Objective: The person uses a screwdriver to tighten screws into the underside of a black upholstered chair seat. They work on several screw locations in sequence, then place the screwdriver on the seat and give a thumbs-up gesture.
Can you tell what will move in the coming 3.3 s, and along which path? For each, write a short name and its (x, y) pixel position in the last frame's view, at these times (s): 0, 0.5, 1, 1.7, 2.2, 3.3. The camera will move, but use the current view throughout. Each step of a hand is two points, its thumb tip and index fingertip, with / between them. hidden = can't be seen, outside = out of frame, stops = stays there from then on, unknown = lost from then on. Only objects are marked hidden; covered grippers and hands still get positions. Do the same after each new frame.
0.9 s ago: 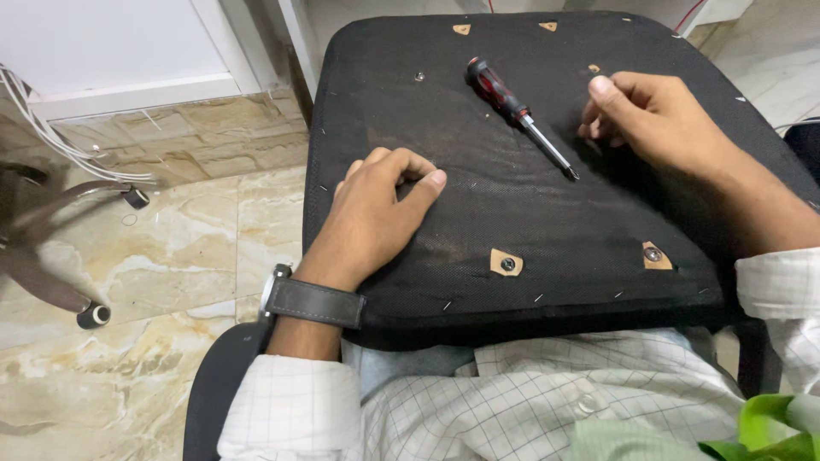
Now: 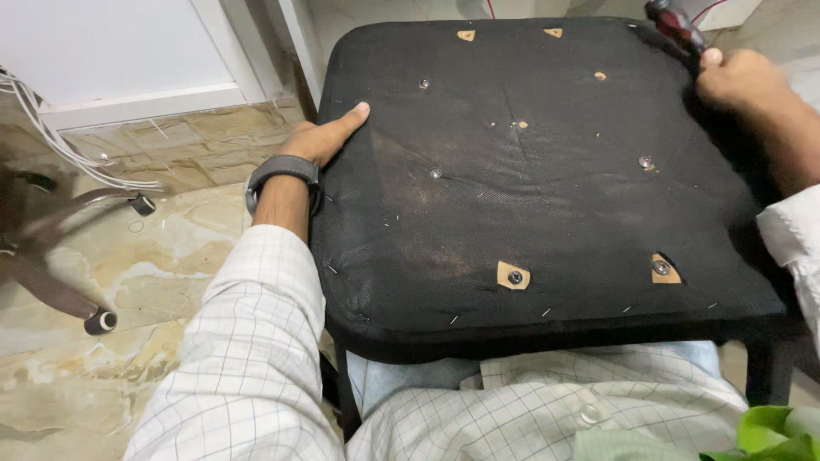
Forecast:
red and black screwdriver: (697, 47) (744, 48) (747, 36) (752, 16) (610, 71) (414, 131)
black upholstered chair seat: (536, 177) (540, 188) (542, 139) (522, 194) (542, 271) (542, 271)
left hand: (365, 108)/(333, 137) (339, 119)/(310, 147) (323, 38)/(281, 35) (316, 130)/(285, 146) (477, 147)/(421, 61) (424, 146)/(392, 142)
right hand: (698, 55)/(727, 77) (747, 37)/(748, 71) (769, 9)/(748, 48) (753, 30)/(742, 75) (630, 90)/(632, 129) (606, 147)/(633, 166)

